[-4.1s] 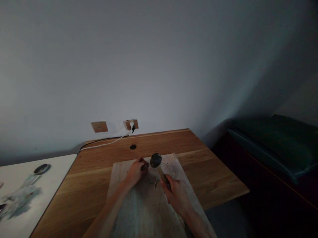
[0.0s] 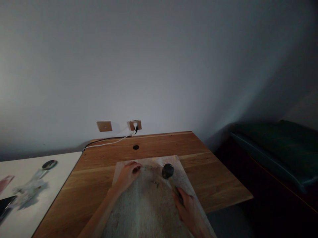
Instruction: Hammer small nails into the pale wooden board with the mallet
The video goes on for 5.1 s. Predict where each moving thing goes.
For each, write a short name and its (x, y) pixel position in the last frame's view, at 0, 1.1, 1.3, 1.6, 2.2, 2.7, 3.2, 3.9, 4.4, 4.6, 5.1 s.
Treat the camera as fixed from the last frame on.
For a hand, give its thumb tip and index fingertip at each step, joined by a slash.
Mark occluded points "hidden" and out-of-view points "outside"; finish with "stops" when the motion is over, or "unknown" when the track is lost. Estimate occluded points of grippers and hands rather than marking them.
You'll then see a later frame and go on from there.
black-headed mallet with pale handle: hidden (149, 175) (149, 176) (149, 176) (170, 183) (164, 182) (156, 178) (148, 176) (144, 177) (145, 177) (168, 185)
left hand: (138, 170)/(142, 168) (135, 171)/(141, 162) (135, 172)/(141, 163) (135, 172)/(141, 163) (149, 181)/(155, 179) (135, 170)/(138, 170) (132, 171)/(135, 171) (131, 172)/(136, 167) (130, 172)/(134, 161) (130, 171)/(134, 162) (159, 192)/(162, 191)

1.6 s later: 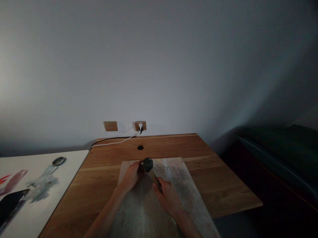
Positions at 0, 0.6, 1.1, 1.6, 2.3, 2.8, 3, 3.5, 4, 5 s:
black-headed mallet with pale handle: (154, 177) (174, 185) (169, 183) (160, 179) (153, 177) (149, 177) (149, 177) (172, 186) stops
left hand: (140, 172)/(146, 163) (153, 182)/(160, 180) (140, 170)/(143, 170) (137, 171)/(140, 171) (136, 172)/(141, 167) (134, 172)/(139, 161) (135, 171)/(138, 162) (164, 193)/(166, 192) (158, 189)/(161, 190) (133, 170)/(134, 171)
right hand: (155, 184)/(154, 187) (175, 192)/(174, 197) (171, 191)/(169, 197) (161, 186)/(161, 193) (153, 182)/(153, 188) (150, 184)/(149, 187) (152, 184)/(151, 188) (175, 194)/(172, 198) (175, 194)/(172, 197) (175, 194)/(173, 201)

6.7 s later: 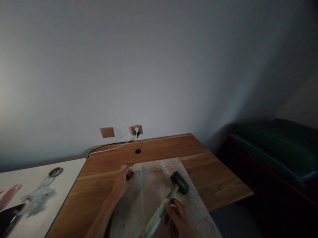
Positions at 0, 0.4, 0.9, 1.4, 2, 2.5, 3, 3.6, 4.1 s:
black-headed mallet with pale handle: (169, 198) (160, 181) stops
pale wooden board: (155, 203) (155, 203) (178, 187) (198, 175) (196, 173) (195, 173) (184, 183) (156, 191) (157, 190)
left hand: (132, 174)/(134, 166) (117, 200)/(116, 192) (150, 210)/(152, 192) (178, 210)/(183, 191) (158, 227)/(166, 197) (154, 224)/(162, 193) (159, 209)/(156, 189) (115, 188)/(117, 179) (116, 186)/(117, 179)

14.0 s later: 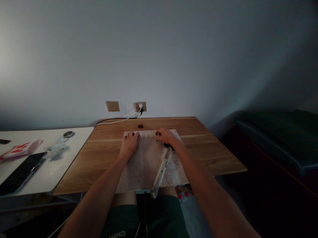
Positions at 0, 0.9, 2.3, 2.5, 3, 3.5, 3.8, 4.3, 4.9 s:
black-headed mallet with pale handle: (164, 163) (164, 163) (164, 163) (164, 163) (164, 164) (171, 165) (171, 165) (168, 163) (162, 157)
left hand: (140, 137)/(139, 137) (142, 138)/(142, 135) (141, 138)/(142, 136) (143, 139)/(144, 135) (155, 140)/(155, 137) (163, 144)/(163, 141) (163, 150)/(167, 147) (160, 147)/(162, 146) (134, 158)/(136, 157)
right hand: (156, 136)/(156, 135) (150, 136)/(151, 132) (148, 135)/(145, 135) (155, 136)/(152, 137) (166, 156)/(165, 152) (172, 156)/(169, 152) (172, 156)/(169, 152) (169, 155)/(167, 151) (165, 160)/(163, 151)

